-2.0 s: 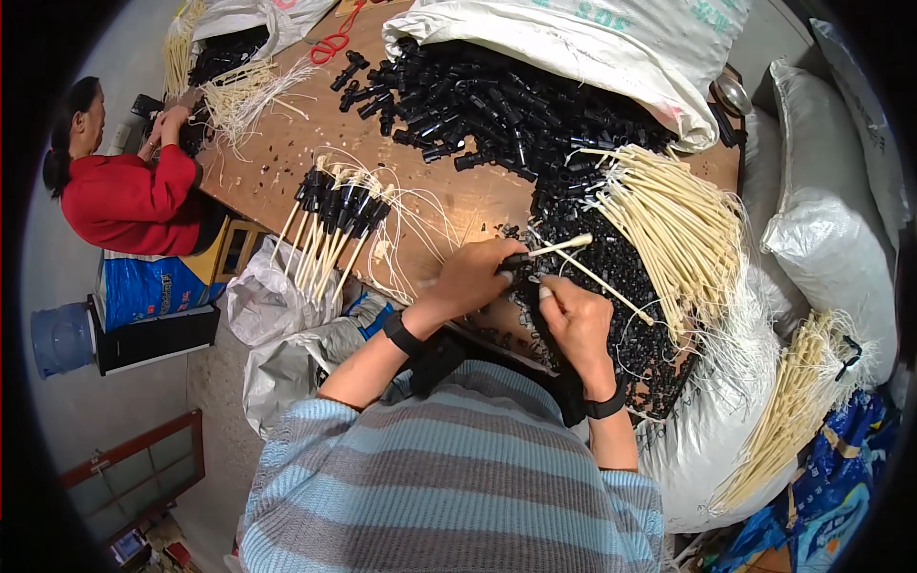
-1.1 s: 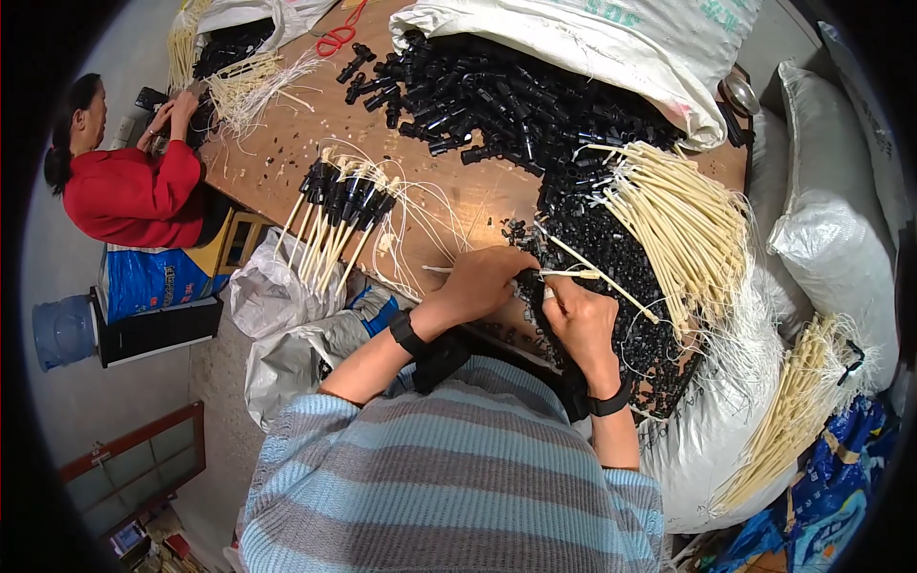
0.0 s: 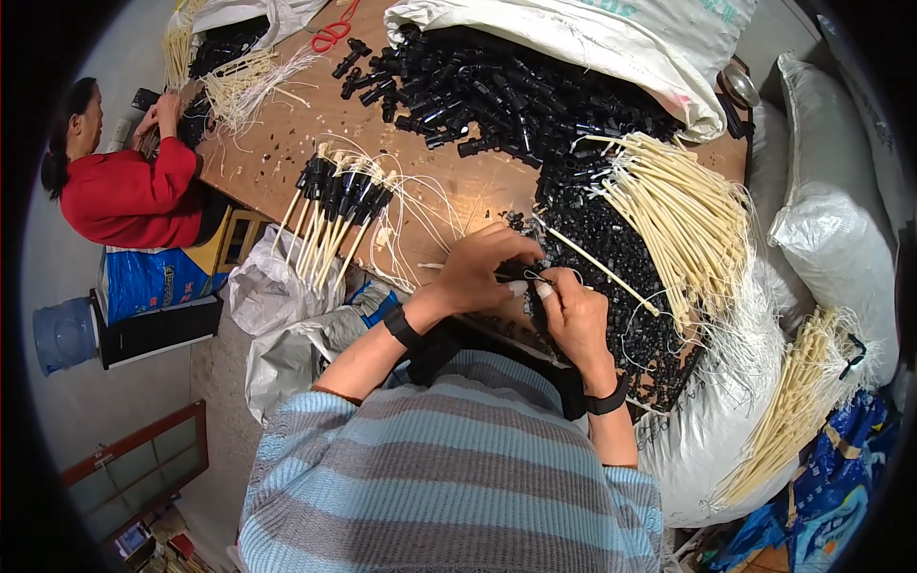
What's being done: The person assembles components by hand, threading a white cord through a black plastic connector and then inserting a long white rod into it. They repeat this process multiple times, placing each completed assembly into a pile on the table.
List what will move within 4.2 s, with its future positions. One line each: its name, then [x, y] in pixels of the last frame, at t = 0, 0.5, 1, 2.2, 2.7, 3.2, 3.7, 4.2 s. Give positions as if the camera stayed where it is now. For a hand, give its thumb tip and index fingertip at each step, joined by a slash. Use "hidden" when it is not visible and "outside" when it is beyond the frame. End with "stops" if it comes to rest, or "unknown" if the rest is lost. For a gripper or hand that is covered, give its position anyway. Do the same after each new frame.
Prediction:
cream rod with white cord: [502, 274] [515, 299] [518, 295] [529, 261] [513, 274] [405, 227] [363, 235] [363, 235]
black plastic connector: [519, 271] [529, 296] [538, 293] [549, 274] [532, 278] [437, 223] [378, 212] [378, 212]
cream rod with white cord: [603, 271] [603, 271] [603, 271] [603, 271] [603, 271] [603, 271] [597, 265] [567, 248]
left hand: [516, 274]/[531, 261] [513, 279]/[522, 272] [503, 241]/[506, 234] [522, 260]/[534, 250] [513, 288]/[545, 262] [441, 219]/[446, 208] [481, 164]/[491, 145] [495, 220]/[499, 202]
right hand: [542, 284]/[545, 278] [542, 289]/[539, 285] [552, 286]/[550, 287] [551, 278]/[563, 275] [554, 299]/[544, 278] [563, 250]/[572, 231] [610, 280]/[613, 268] [581, 267]/[579, 251]

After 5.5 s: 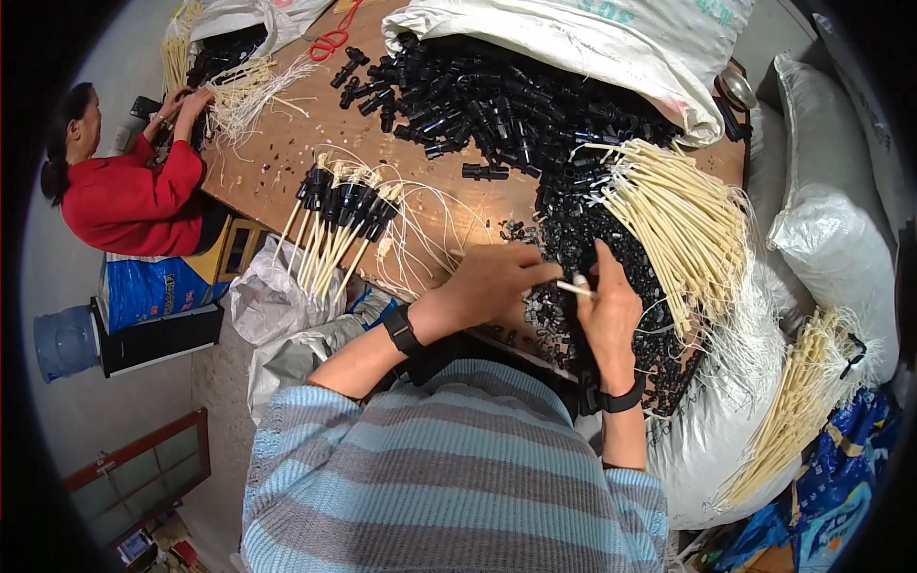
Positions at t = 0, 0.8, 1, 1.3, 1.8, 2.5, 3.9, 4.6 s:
cream rod with white cord: [530, 276] [492, 246] [520, 260] [520, 264] [498, 262] [513, 278] [520, 290] [526, 278]
black plastic connector: [536, 276] [504, 240] [533, 256] [531, 261] [525, 269] [534, 287] [547, 294] [544, 280]
left hand: [537, 289]/[560, 272] [508, 261]/[510, 251] [538, 275]/[549, 261] [535, 274]/[545, 256] [505, 272]/[532, 252] [518, 281]/[537, 271] [508, 251]/[518, 239] [534, 274]/[542, 265]
right hand: [590, 278]/[599, 239] [555, 287]/[565, 284] [537, 294]/[547, 290] [539, 296]/[554, 301] [561, 287]/[559, 277] [544, 290]/[545, 280] [561, 286]/[556, 284] [553, 284]/[556, 275]

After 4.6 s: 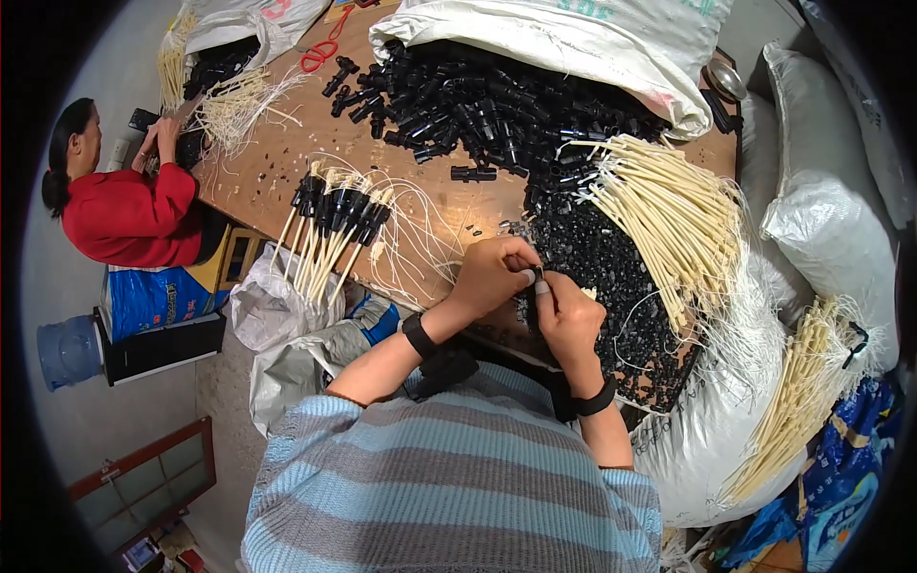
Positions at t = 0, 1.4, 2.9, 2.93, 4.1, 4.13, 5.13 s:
cream rod with white cord: [516, 278] [375, 248] [357, 252] stops
black plastic connector: [533, 279] [401, 224] [374, 224] stops
cream rod with white cord: hidden hidden [512, 291] [511, 290] [494, 266] [497, 265] [488, 283]
black plastic connector: [473, 173] [473, 173] [542, 289] [544, 287] [517, 258] [519, 257] [525, 290]
left hand: [524, 274]/[531, 265] [444, 220]/[447, 190] [538, 303]/[552, 292] [533, 292]/[543, 280] [505, 276]/[525, 256] [507, 276]/[527, 256] [506, 297]/[535, 277]
right hand: [543, 283]/[545, 274] [559, 272]/[567, 256] [578, 276]/[583, 263] [580, 281]/[587, 274] [539, 290]/[537, 281] stops

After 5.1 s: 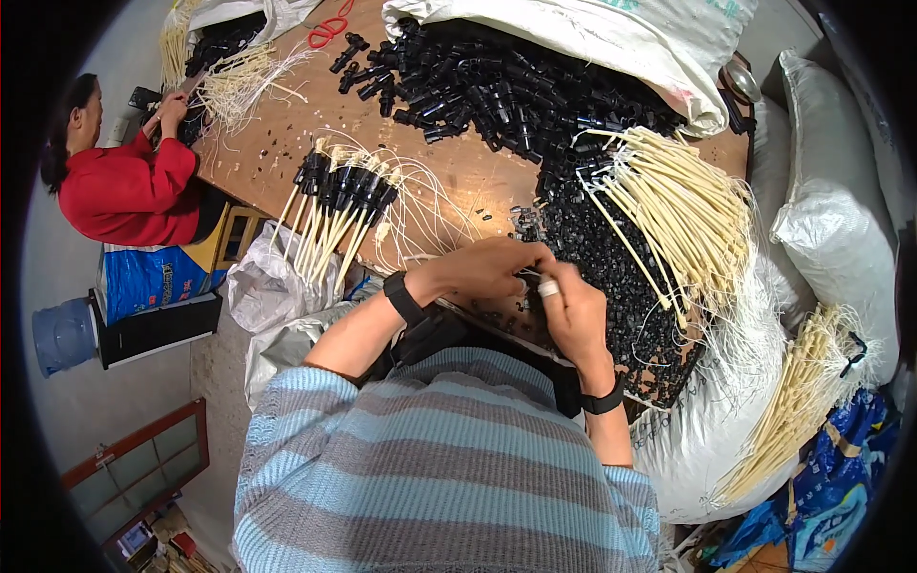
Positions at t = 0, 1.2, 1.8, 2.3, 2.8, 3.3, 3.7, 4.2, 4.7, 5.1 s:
cream rod with white cord: [494, 269] [517, 265] [525, 269] [525, 264] [480, 262] [362, 227] [357, 239] stops
black plastic connector: [533, 278] [551, 274] [552, 277] [565, 272] [549, 268] [379, 190] [379, 205] stops
cream rod with white cord: [630, 249] [630, 249] [630, 249] [630, 249] [630, 249] [630, 249] [616, 242] [599, 242] [560, 261] [478, 226]
black plastic connector: hidden hidden hidden hidden hidden hidden [537, 169] [523, 187] [520, 231] [502, 211]
left hand: [513, 285]/[543, 265] [550, 260]/[571, 242] [541, 252]/[546, 244] [547, 269]/[567, 251] [520, 281]/[539, 261] [426, 199]/[428, 175] [529, 184]/[527, 174] [516, 198]/[527, 177] [515, 233]/[536, 231] [517, 229]/[528, 215]
right hand: [544, 281]/[543, 269] [553, 263]/[547, 265] [556, 262]/[557, 262] [588, 272]/[580, 256] [542, 277]/[556, 255] [576, 256]/[586, 240] [632, 258]/[637, 254] [609, 261]/[610, 242] [592, 290]/[604, 253] [619, 281]/[622, 286]

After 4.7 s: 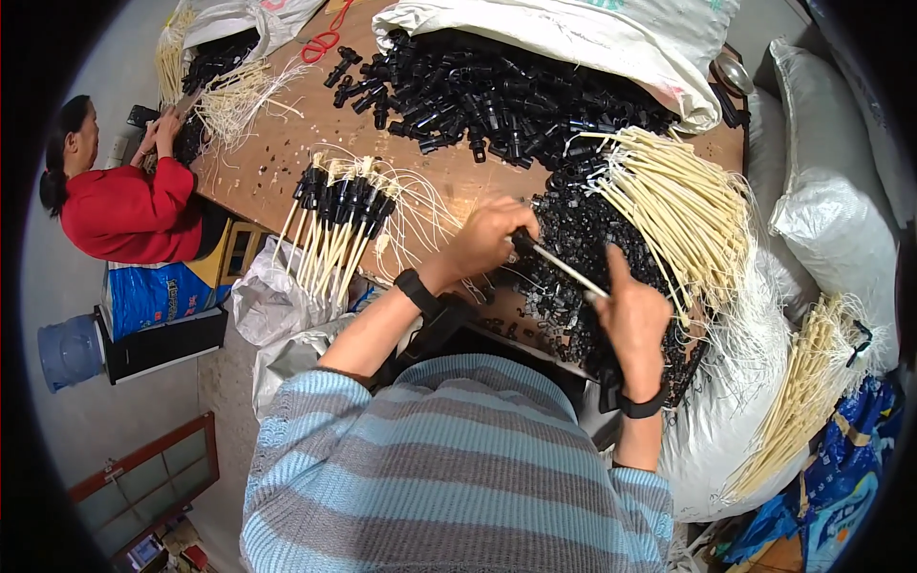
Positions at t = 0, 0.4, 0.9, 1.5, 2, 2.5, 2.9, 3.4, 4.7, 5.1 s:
cream rod with white cord: [562, 266] [479, 234] [496, 256] [510, 274] [518, 277] [528, 271] [531, 270] [525, 266] [385, 240] [385, 240]
black plastic connector: [521, 238] [503, 218] [526, 253] [533, 275] [543, 280] [556, 281] [559, 280] [542, 255] [401, 217] [401, 217]
cream rod with white cord: [661, 264] [661, 264] [661, 264] [661, 264] [661, 264] [661, 264] [661, 264] [661, 264] [657, 260] [630, 253]
black plastic connector: hidden hidden hidden hidden hidden hidden hidden hidden [572, 182] [540, 206]
left hand: [517, 239]/[537, 237] [518, 236]/[529, 221] [514, 261]/[536, 242] [525, 289]/[556, 266] [519, 221]/[531, 207] [552, 261]/[558, 254] [552, 261]/[559, 244] [543, 257]/[552, 242] [561, 199]/[571, 170] [533, 213]/[550, 189]
right hand: [595, 294]/[605, 256] [620, 285]/[624, 289] [561, 277]/[560, 265] [547, 285]/[547, 275] [564, 275]/[560, 273] [566, 268]/[561, 269] [563, 261]/[560, 265] [572, 270]/[568, 264] [658, 258]/[665, 249] [623, 254]/[624, 245]

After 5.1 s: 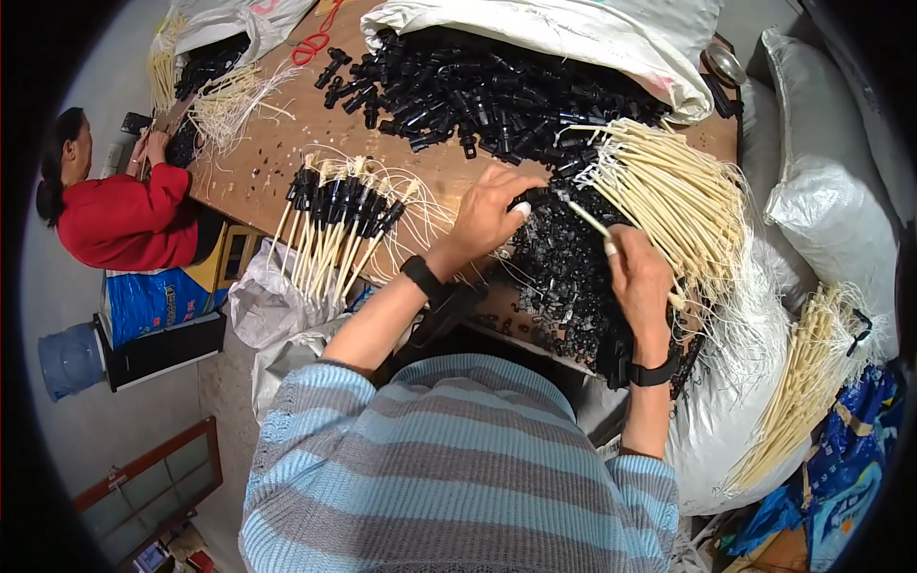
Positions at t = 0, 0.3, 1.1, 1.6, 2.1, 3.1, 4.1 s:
cream rod with white cord: [619, 244] [579, 263] [536, 254] [480, 232] [516, 238] [521, 265] [517, 298]
black plastic connector: [527, 201] [525, 231] [545, 255] [505, 233] [529, 232] [533, 266] [540, 292]
left hand: [521, 208]/[537, 183] [517, 233]/[542, 216] [527, 254]/[556, 255] [505, 242]/[524, 221] [530, 251]/[535, 237] [530, 272]/[553, 255] [496, 236]/[509, 228]
right hand: [613, 245]/[614, 236] [571, 258]/[569, 244] [594, 273]/[593, 234] [610, 262]/[611, 283] [540, 273]/[547, 260] [554, 280]/[556, 271] [557, 284]/[556, 285]

